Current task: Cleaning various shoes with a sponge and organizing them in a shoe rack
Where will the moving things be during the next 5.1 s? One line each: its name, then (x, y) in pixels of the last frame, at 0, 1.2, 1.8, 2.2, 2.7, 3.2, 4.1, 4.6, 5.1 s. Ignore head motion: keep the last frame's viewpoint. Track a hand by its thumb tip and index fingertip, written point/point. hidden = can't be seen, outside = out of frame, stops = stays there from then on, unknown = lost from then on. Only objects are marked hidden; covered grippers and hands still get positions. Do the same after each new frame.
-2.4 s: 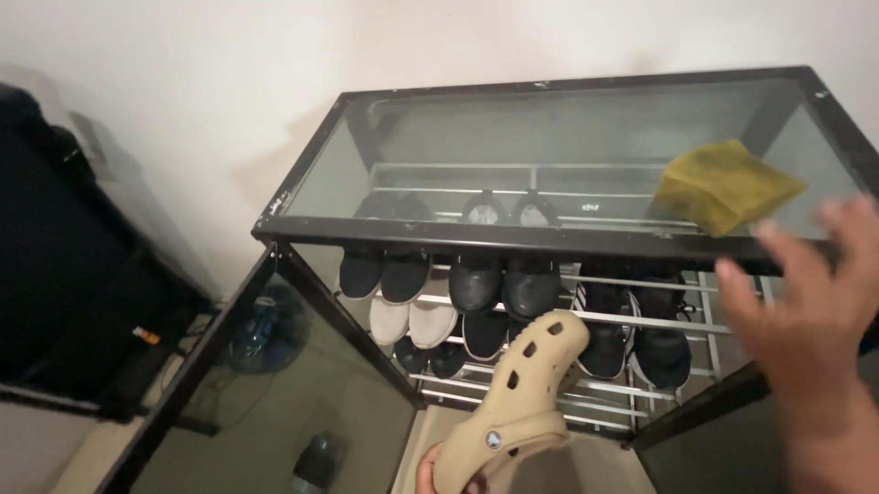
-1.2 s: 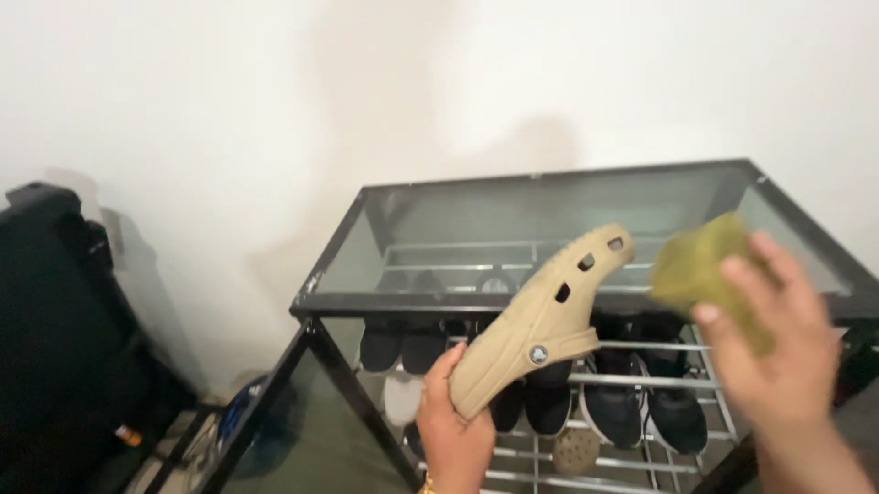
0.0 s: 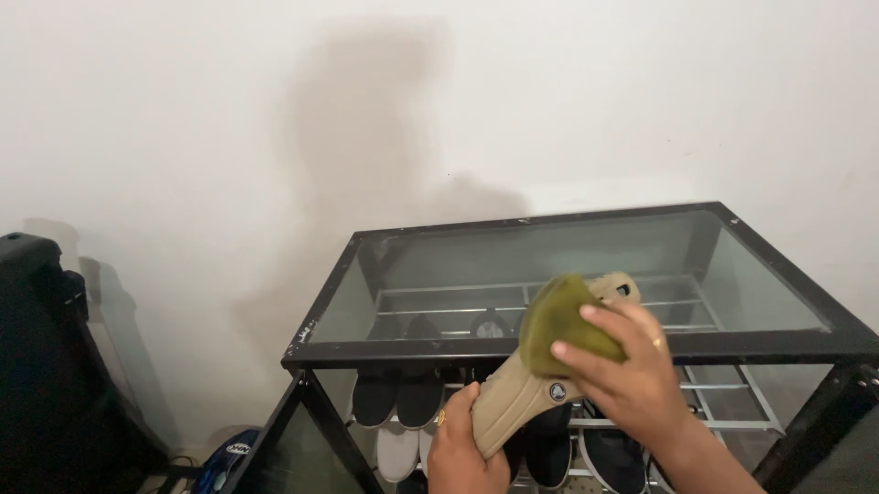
beige Crocs clog: (529, 377) (543, 368) (535, 372) (538, 366) (531, 356) (535, 358) (535, 370) (541, 363) (530, 353)
olive-green sponge: (567, 327) (658, 310) (566, 357) (625, 338) (595, 388) (570, 378) (596, 365) (624, 354) (636, 326)
right hand: (581, 356)/(573, 339) (707, 326)/(727, 286) (553, 410)/(588, 334) (590, 387)/(678, 332) (558, 424)/(638, 388) (569, 395)/(602, 366) (593, 380)/(619, 366) (590, 378)/(663, 352) (611, 350)/(674, 318)

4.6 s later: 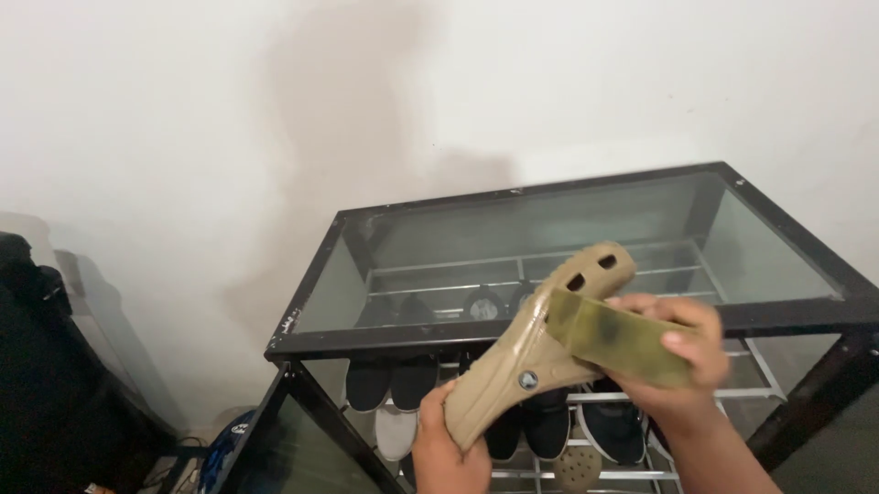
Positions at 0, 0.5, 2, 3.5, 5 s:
beige Crocs clog: (536, 346) (525, 336) (524, 346) (523, 328) (504, 318)
olive-green sponge: (621, 338) (634, 306) (636, 319) (657, 292) (598, 288)
left hand: (469, 420)/(452, 381) (460, 419)/(448, 374) (466, 407)/(460, 390) (490, 406)/(446, 368) (469, 373)/(427, 342)
right hand: (586, 362)/(662, 336) (608, 331)/(674, 298) (595, 336)/(683, 326) (628, 311)/(704, 291) (597, 329)/(617, 257)

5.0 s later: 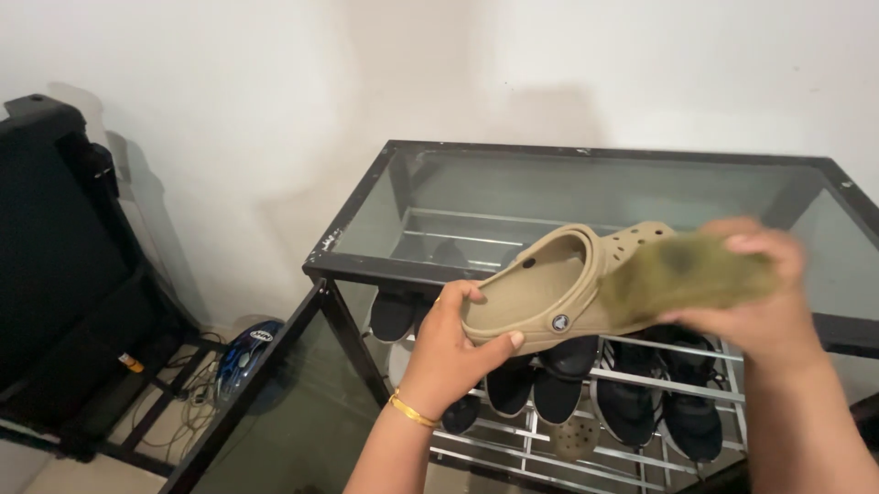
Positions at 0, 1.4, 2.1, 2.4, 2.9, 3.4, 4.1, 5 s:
beige Crocs clog: (566, 288) (563, 291) (546, 291) (546, 290) (548, 291) (546, 290) (555, 298) (574, 318)
olive-green sponge: (684, 277) (681, 376) (730, 256) (648, 344) (646, 345) (668, 312) (760, 218) (754, 230)
left hand: (517, 337)/(476, 296) (489, 350)/(453, 358) (475, 344)/(450, 355) (473, 342)/(449, 354) (471, 339)/(449, 351) (470, 336)/(445, 346) (472, 347)/(444, 350) (510, 387)/(458, 373)
right hand: (669, 321)/(719, 247) (704, 409)/(748, 375) (668, 280)/(779, 287) (682, 323)/(722, 314) (697, 349)/(710, 327) (689, 326)/(708, 309) (712, 234)/(797, 203) (707, 249)/(797, 217)

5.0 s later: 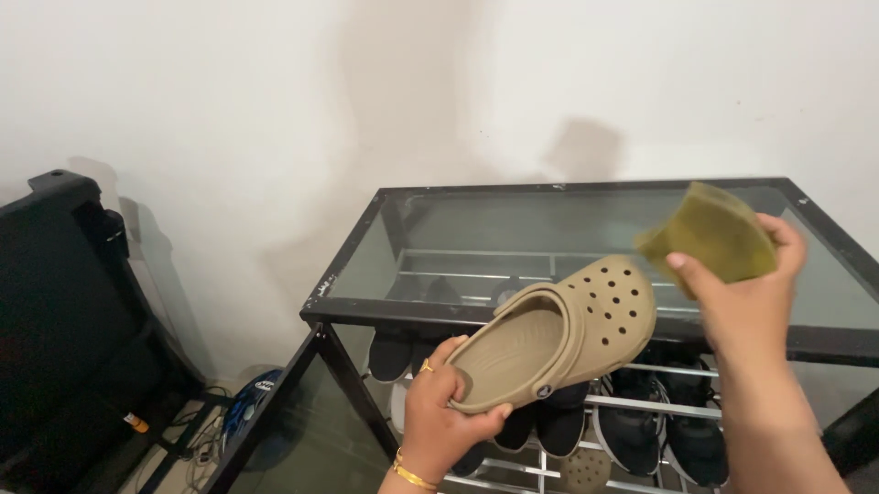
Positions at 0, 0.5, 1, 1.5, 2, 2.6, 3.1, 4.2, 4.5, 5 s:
beige Crocs clog: (556, 335) (550, 348) (559, 325) (565, 340) (575, 337) (587, 339) (590, 334) (596, 348) (590, 349) (590, 354)
olive-green sponge: (710, 239) (647, 274) (672, 276) (637, 288) (672, 291) (760, 278) (736, 295) (678, 276) (645, 315) (671, 289)
left hand: (503, 408)/(452, 397) (518, 421)/(467, 404) (521, 405)/(487, 410) (526, 421)/(509, 430) (533, 422)/(513, 438) (532, 423)/(514, 440) (535, 431)/(519, 442) (551, 442)/(535, 446) (549, 441)/(535, 444) (553, 438)/(549, 448)
right hand: (671, 260)/(746, 224) (634, 295)/(713, 247) (649, 296)/(757, 258) (627, 326)/(701, 252) (635, 330)/(719, 285) (707, 300)/(809, 263) (697, 317)/(807, 268) (650, 332)/(688, 261) (635, 368)/(659, 295) (634, 341)/(691, 277)

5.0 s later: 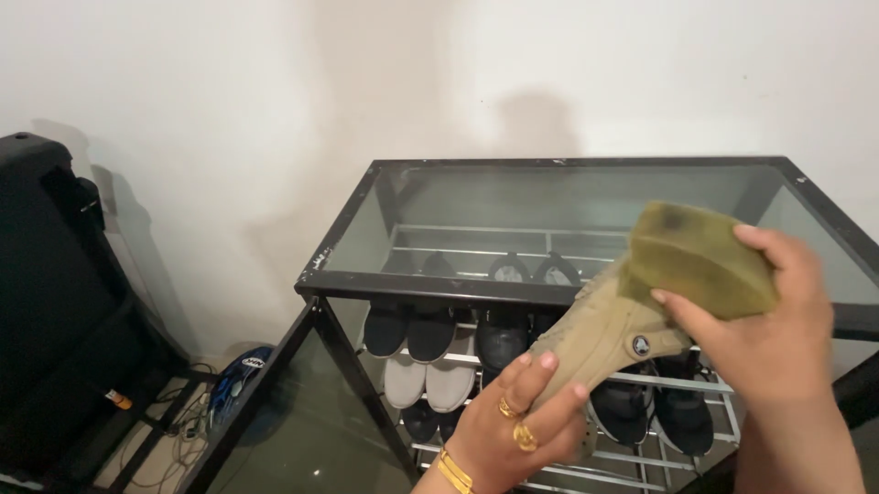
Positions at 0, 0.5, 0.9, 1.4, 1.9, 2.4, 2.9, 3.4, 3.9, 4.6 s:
beige Crocs clog: (611, 325) (607, 309) (613, 310) (610, 306) (613, 307) (613, 311) (619, 303) (620, 299) (602, 301) (555, 308)
olive-green sponge: (698, 261) (713, 320) (736, 335) (774, 326) (732, 324) (741, 296) (680, 377) (650, 372) (607, 428) (694, 431)
left hand: (571, 407)/(568, 416) (563, 398)/(569, 401) (568, 404)/(575, 401) (557, 402)/(559, 403) (552, 403)/(556, 410) (553, 406)/(556, 413) (560, 414)/(566, 410) (579, 414)/(584, 412) (573, 424)/(560, 430) (574, 408)/(528, 376)
right hand: (655, 314)/(721, 248) (662, 333)/(746, 289) (675, 362)/(785, 322) (719, 322)/(812, 301) (700, 339)/(808, 304) (690, 328)/(807, 280) (743, 441)/(704, 389) (618, 394)/(698, 360) (602, 385)/(684, 346) (753, 430)/(708, 393)

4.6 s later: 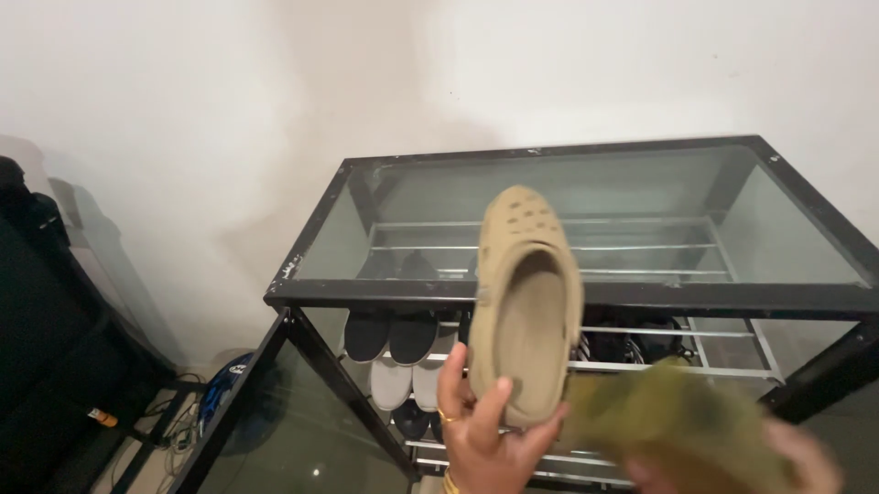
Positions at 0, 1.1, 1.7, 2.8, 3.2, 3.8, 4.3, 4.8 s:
beige Crocs clog: (525, 309) (503, 310) (508, 315) (521, 330) (521, 332) (526, 336) (535, 339) (539, 335)
olive-green sponge: (673, 423) (542, 429) (639, 288) (609, 320) (615, 312) (654, 255) (700, 235) (723, 240)
left hand: (551, 409)/(499, 384) (486, 413)/(430, 390) (486, 424)/(447, 418) (486, 434)/(451, 436) (489, 436)/(455, 442) (492, 438)/(468, 440) (498, 442)/(472, 439) (491, 427)/(481, 434)
right hand: (730, 420)/(686, 382) (596, 432)/(595, 388) (609, 308)/(664, 287) (610, 329)/(691, 296) (606, 324)/(689, 300) (623, 291)/(687, 261) (645, 267)/(734, 256) (670, 261)/(783, 251)

